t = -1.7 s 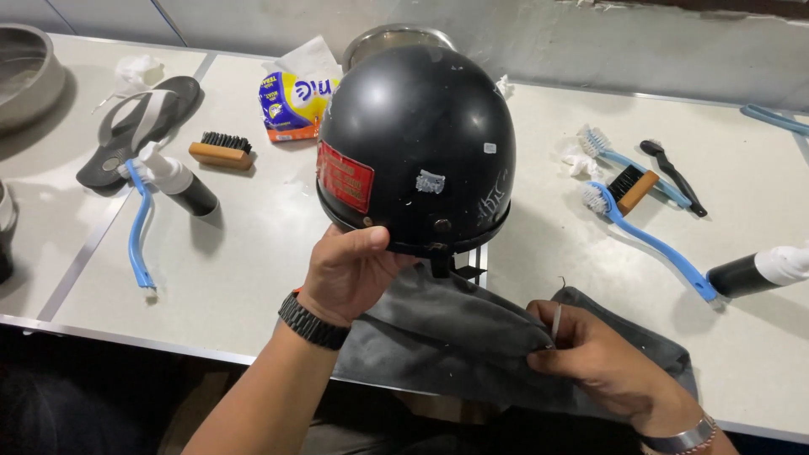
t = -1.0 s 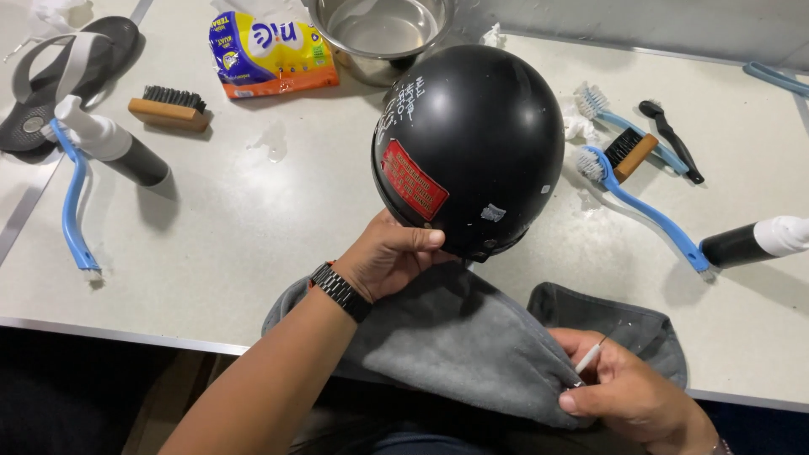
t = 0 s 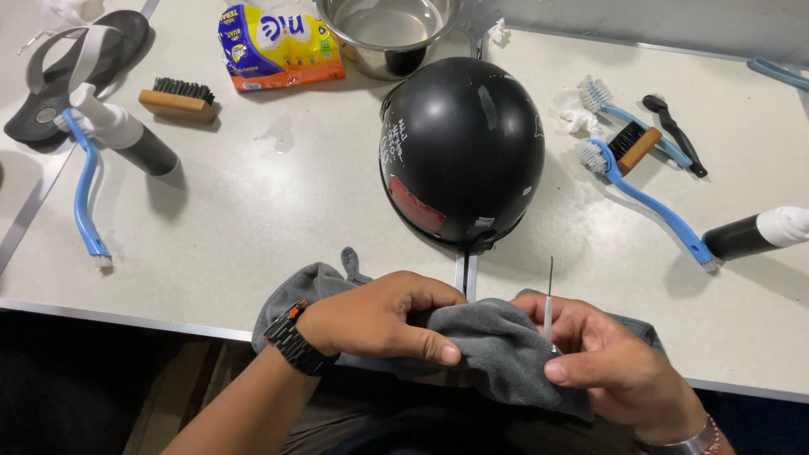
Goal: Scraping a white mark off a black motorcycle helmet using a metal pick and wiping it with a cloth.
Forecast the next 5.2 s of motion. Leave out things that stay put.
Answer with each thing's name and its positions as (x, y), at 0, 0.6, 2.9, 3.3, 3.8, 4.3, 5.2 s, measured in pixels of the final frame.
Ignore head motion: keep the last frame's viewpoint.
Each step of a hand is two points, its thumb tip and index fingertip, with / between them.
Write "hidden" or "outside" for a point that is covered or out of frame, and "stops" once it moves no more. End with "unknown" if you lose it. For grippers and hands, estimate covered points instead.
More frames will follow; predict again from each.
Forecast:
gray cloth: (487, 348) (492, 358) (604, 320) (571, 397) (493, 430) (467, 416) (509, 437)
metal pick with white handle: (549, 313) (613, 336) hidden (685, 343) (553, 409) (528, 432) (748, 425)
left hand: (460, 357)/(462, 343) (433, 353)/(419, 346) (355, 401)/(357, 403) outside (221, 428)/(229, 400) (405, 424)/(404, 421) (282, 437)/(291, 407)
right hand: (544, 370)/(496, 325) (582, 399)/(591, 396) (700, 298)/(643, 254) (656, 407)/(628, 386) (520, 435)/(523, 452) (509, 427)/(515, 437) (733, 439)/(685, 432)

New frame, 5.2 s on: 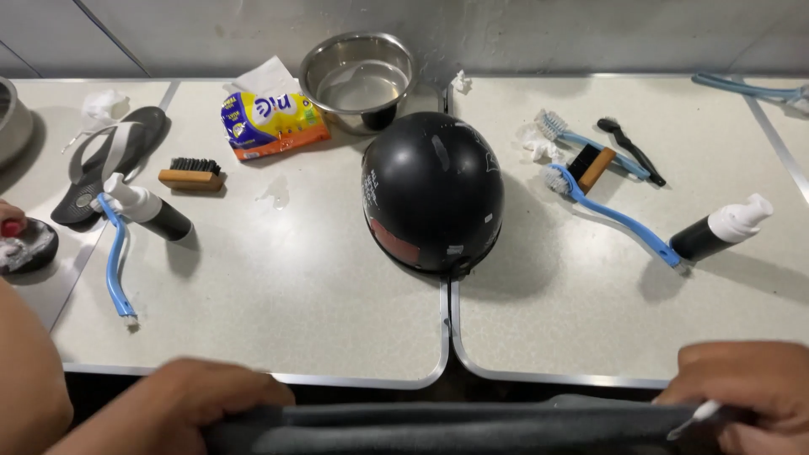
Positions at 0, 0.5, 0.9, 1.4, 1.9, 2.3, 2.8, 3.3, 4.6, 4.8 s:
black motorcycle helmet: (432, 193) (432, 193) (432, 193) (438, 192) (441, 160) (452, 167) (447, 158) stops
gray cloth: (455, 427) (437, 323) (439, 321) (443, 291) stops
metal pick with white handle: (703, 412) (540, 281) (539, 268) (535, 205) (559, 187) (612, 192) (565, 171) (571, 194) stops
left hand: (279, 454)/(288, 428) (352, 298)/(369, 259) (360, 267)/(364, 251) (382, 228)/(363, 214) (423, 212)/(445, 193) (413, 218)/(443, 193) (418, 207)/(447, 181) (422, 207)/(446, 182) (429, 210)/(451, 188) (430, 211)/(452, 191)
right hand: (688, 427)/(653, 427) (546, 281)/(531, 263) (550, 269)/(527, 251) (508, 228)/(503, 196) (520, 187)/(513, 171) (628, 157)/(567, 183) (522, 183)/(534, 175) (520, 193)/(537, 190) (515, 189)/(535, 191) (514, 189)/(537, 191)

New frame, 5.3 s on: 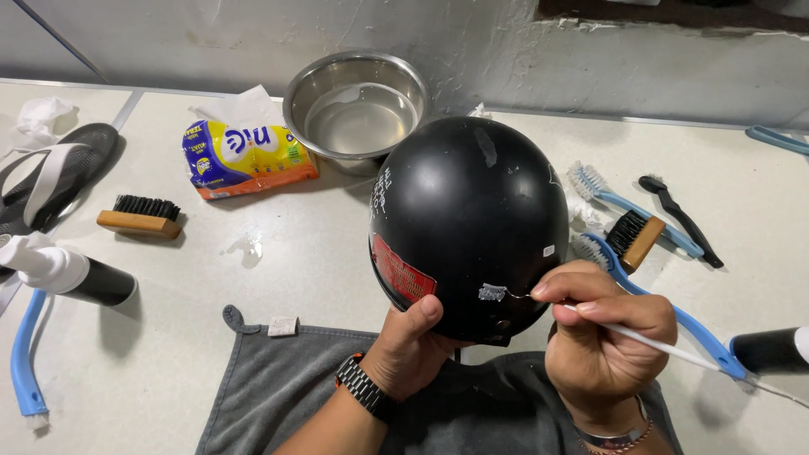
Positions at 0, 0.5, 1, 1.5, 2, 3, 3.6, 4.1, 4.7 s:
metal pick with white handle: (641, 337) (640, 339) (654, 334) (655, 327) (648, 314) (636, 321) (635, 318) (634, 316) (633, 325)

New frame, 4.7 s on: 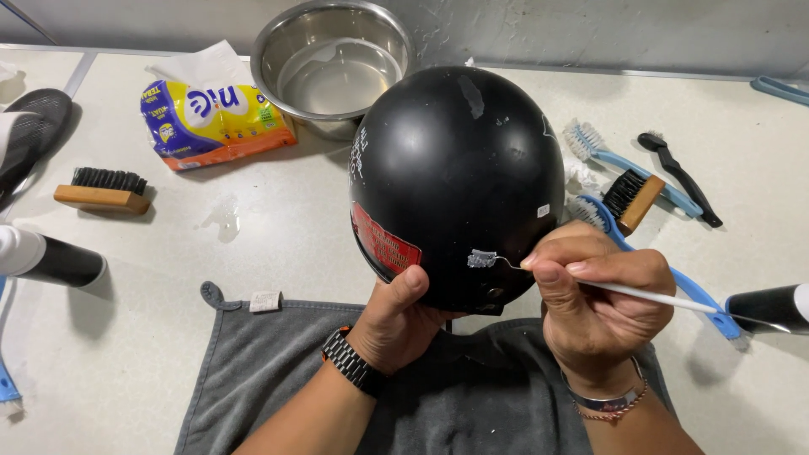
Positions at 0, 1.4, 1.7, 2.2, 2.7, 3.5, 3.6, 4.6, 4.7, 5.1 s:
metal pick with white handle: (632, 292) (632, 284) (635, 283) (636, 284) (642, 281) (645, 281) (641, 282) (646, 281) (636, 284) (647, 280)
right hand: (545, 262)/(584, 272) (551, 251)/(587, 267) (553, 252)/(592, 267) (552, 251)/(592, 267) (557, 250)/(598, 264) (558, 250)/(598, 265) (557, 249)/(597, 264) (559, 250)/(601, 264) (552, 251)/(594, 265) (563, 246)/(602, 261)

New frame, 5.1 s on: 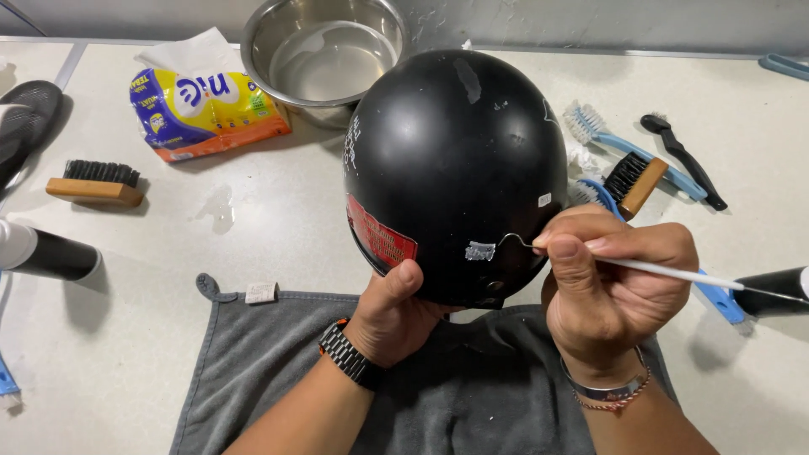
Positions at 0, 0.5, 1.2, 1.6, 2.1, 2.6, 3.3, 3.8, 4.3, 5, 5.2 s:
black motorcycle helmet: (455, 178) (458, 180) (463, 182) (467, 183) stops
metal pick with white handle: (647, 267) (697, 219) (637, 331) (600, 343) (591, 347) (608, 342) (611, 337) (612, 334) (609, 334) (615, 332) (614, 329)
left hand: (416, 268)/(456, 226) (379, 256)/(417, 201) (375, 251)/(413, 195) (391, 254)/(435, 209) (403, 257)/(447, 213) (403, 259)/(449, 216) (407, 262)/(450, 220) (404, 261)/(448, 219) (409, 263)/(451, 222) stops
right hand: (560, 233)/(601, 249) (672, 206)/(667, 230) (536, 299)/(594, 300) (509, 299)/(544, 318) (509, 286)/(552, 326) (523, 275)/(573, 308) (524, 269)/(574, 296) (527, 270)/(578, 297) (527, 271)/(580, 299) (534, 267)/(588, 296) (529, 263)/(583, 297)

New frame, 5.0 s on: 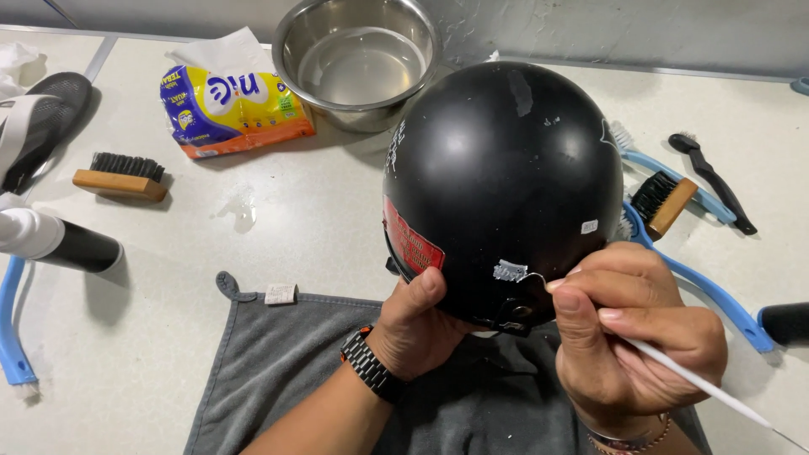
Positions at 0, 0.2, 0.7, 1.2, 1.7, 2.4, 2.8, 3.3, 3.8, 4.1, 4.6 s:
metal pick with white handle: (660, 359) (658, 356) (661, 354) (664, 346) (666, 344) (670, 336) (668, 336) (664, 341) (667, 336) (663, 335) (676, 332)
right hand: (572, 287)/(631, 320) (567, 282)/(624, 320) (571, 282)/(629, 317) (569, 278)/(624, 316) (574, 274)/(628, 311) (578, 268)/(632, 304) (575, 270)/(628, 306) (569, 272)/(624, 310) (576, 271)/(628, 306) (568, 264)/(627, 301) (579, 266)/(635, 300)

